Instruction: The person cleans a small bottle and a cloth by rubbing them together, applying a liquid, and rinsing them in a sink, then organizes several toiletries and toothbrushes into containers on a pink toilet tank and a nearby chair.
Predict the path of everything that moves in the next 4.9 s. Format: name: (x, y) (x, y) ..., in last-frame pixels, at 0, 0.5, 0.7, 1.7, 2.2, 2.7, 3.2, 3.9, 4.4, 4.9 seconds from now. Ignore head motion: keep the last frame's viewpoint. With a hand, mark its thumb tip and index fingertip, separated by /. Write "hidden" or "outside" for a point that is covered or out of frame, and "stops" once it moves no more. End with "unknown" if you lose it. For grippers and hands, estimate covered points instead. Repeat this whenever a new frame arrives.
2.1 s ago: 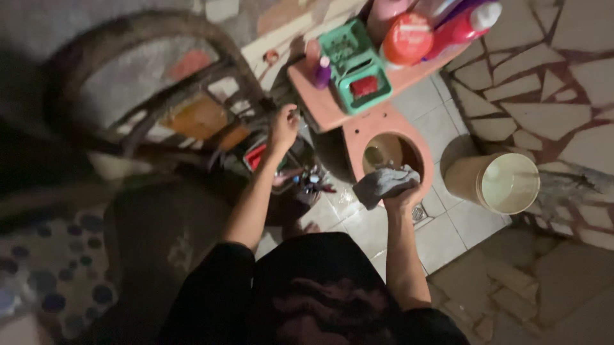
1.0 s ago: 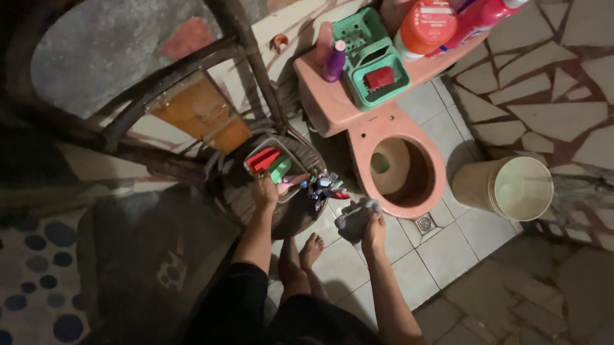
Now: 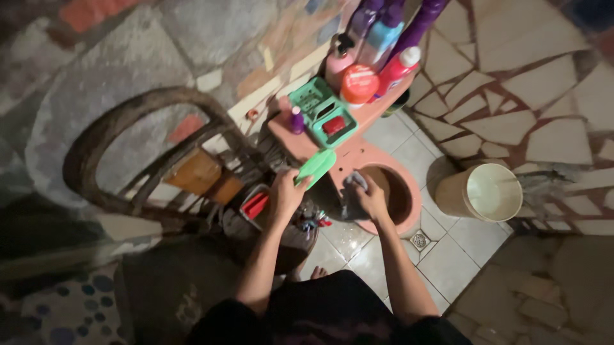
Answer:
gray cloth: (353, 195) (364, 165) (368, 148) (375, 135) (375, 140) (365, 155) (353, 179) (352, 177) (362, 171) (387, 174)
green soap dish: (317, 167) (372, 120) (379, 101) (327, 75) (326, 75) (323, 47) stops
red soap dish: (254, 205) (254, 205) (254, 205) (254, 205) (254, 205) (254, 205) (257, 165) (265, 172) (327, 93) (338, 62)
left hand: (309, 178)/(298, 175) (364, 138)/(358, 125) (364, 113)/(360, 101) (322, 84)/(321, 81) (325, 80)/(325, 81) (289, 121)/(288, 113) (280, 180)/(263, 166) (262, 174)/(262, 176) (311, 103)/(307, 96) (327, 65)/(326, 63)
right hand: (358, 184)/(360, 175) (369, 140)/(364, 133) (371, 124)/(368, 114) (375, 117)/(375, 109) (376, 123)/(374, 116) (368, 142)/(370, 135) (355, 166)/(357, 158) (353, 167)/(355, 158) (366, 163)/(369, 152) (392, 167)/(395, 156)

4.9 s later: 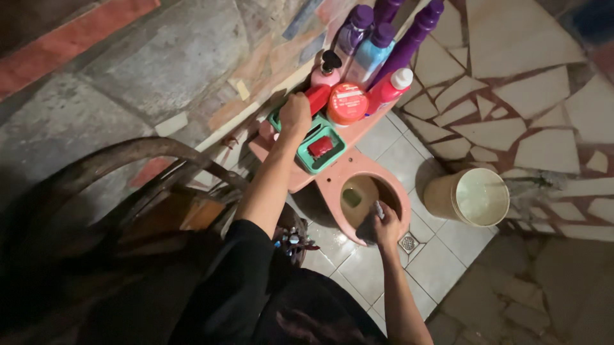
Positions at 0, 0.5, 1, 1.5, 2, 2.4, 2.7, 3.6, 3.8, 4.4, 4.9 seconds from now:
gray cloth: (370, 222) (363, 222) (361, 222) (350, 231) (341, 257) (355, 267) (379, 277) outside outside outside outside
red soap dish: (316, 99) (317, 108) (304, 114) stops
pink facial brush: (261, 228) (261, 228) (261, 228) (261, 228) (257, 225) (255, 224) (257, 226) outside outside outside outside
left hand: (302, 104)/(301, 101) (306, 116)/(305, 114) (307, 122)/(307, 118) (249, 205)/(247, 201) (270, 215)/(266, 213) (259, 220)/(255, 220) (247, 234)/(242, 234) outside outside outside outside
right hand: (376, 214)/(379, 202) (369, 209)/(373, 200) (365, 211)/(369, 202) (354, 221)/(357, 212) (347, 246)/(350, 234) (363, 256)/(365, 248) (401, 263)/(398, 256) outside outside outside outside

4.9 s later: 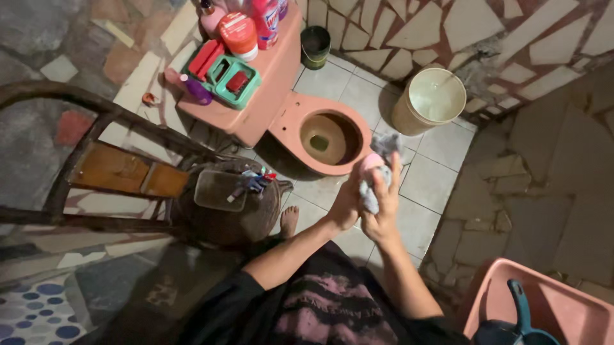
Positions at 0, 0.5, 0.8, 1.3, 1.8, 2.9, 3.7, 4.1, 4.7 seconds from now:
gray cloth: (378, 174) (366, 180) (384, 191) (393, 179) (406, 168) (380, 271) (459, 289) (464, 304) (490, 327)
pink facial brush: (371, 164) (363, 150) (374, 170) (360, 178) (377, 186) (439, 243) (490, 273) (482, 283) (453, 305)
left hand: (365, 181)/(371, 165) (341, 156)/(356, 140) (376, 171)/(392, 169) (365, 167)/(354, 173) (376, 191)/(375, 185) (446, 271)/(442, 259) (500, 273)/(507, 265) (478, 274)/(490, 277) (444, 303)/(451, 298)
right hand: (378, 185)/(380, 172) (347, 190)/(376, 155) (365, 194)/(375, 175) (385, 192)/(400, 174) (441, 149)/(431, 150) (388, 251)/(388, 241) (458, 286)/(469, 277) (492, 309)/(486, 299) (533, 326)/(516, 308)

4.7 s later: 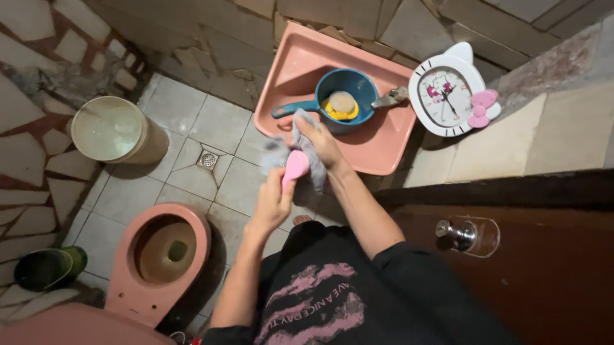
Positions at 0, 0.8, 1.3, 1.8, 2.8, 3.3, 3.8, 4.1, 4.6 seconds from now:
gray cloth: (299, 151) (312, 173) (265, 178) (195, 245) (146, 285) (136, 286) (139, 288) (146, 284) (178, 286)
pink facial brush: (295, 168) (309, 168) (249, 162) (165, 224) outside outside outside outside outside
left hand: (291, 181)/(287, 171) (308, 184)/(301, 178) (248, 187)/(247, 181) (178, 235)/(179, 221) outside outside outside outside outside
right hand: (291, 119)/(281, 128) (309, 113)/(298, 135) (249, 148)/(248, 148) (189, 256)/(167, 234) (139, 283)/(117, 287) (128, 284)/(112, 285) (134, 280)/(117, 288) (140, 276)/(123, 284) (171, 284)/(154, 282)

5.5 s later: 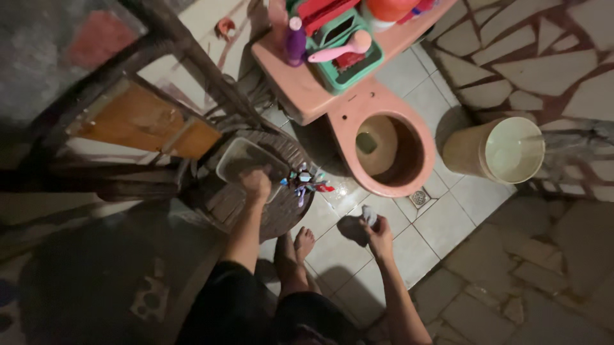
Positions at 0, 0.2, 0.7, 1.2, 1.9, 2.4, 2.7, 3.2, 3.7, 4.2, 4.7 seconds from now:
gray cloth: (356, 226) (372, 243) (480, 289) outside outside outside outside outside outside outside outside
small lilac bottle with white cap: hidden (257, 163) hidden hidden outside outside outside outside outside outside outside
left hand: (266, 171)/(266, 168) (268, 170)/(259, 167) (499, 308)/(505, 291) outside outside outside outside outside outside outside outside
right hand: (363, 222)/(375, 218) (395, 231)/(396, 228) (508, 330)/(508, 307) outside outside outside outside outside outside outside outside

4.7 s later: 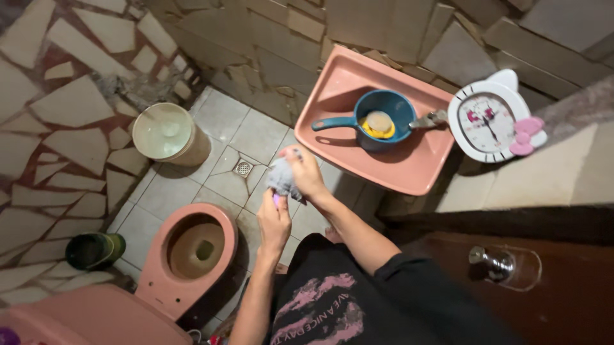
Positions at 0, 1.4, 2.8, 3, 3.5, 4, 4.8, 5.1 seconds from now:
gray cloth: (283, 176) (236, 203) (259, 198) (268, 195) (254, 195) (256, 200) (254, 182) (269, 184)
small lilac bottle with white cap: (277, 199) (264, 192) (270, 167) (268, 165) (253, 183) (265, 187) (277, 167) (281, 160)
left hand: (281, 195)/(278, 192) (224, 208)/(218, 188) (262, 187)/(262, 168) (273, 194)/(260, 168) (269, 190)/(258, 182) (270, 205)/(247, 186) (252, 172)/(263, 168) (271, 175)/(271, 169)
right hand: (283, 155)/(279, 155) (267, 201)/(262, 191) (270, 169)/(264, 153) (272, 156)/(262, 150) (255, 184)/(246, 177) (258, 173)/(262, 175) (274, 183)/(271, 167) (287, 161)/(272, 155)

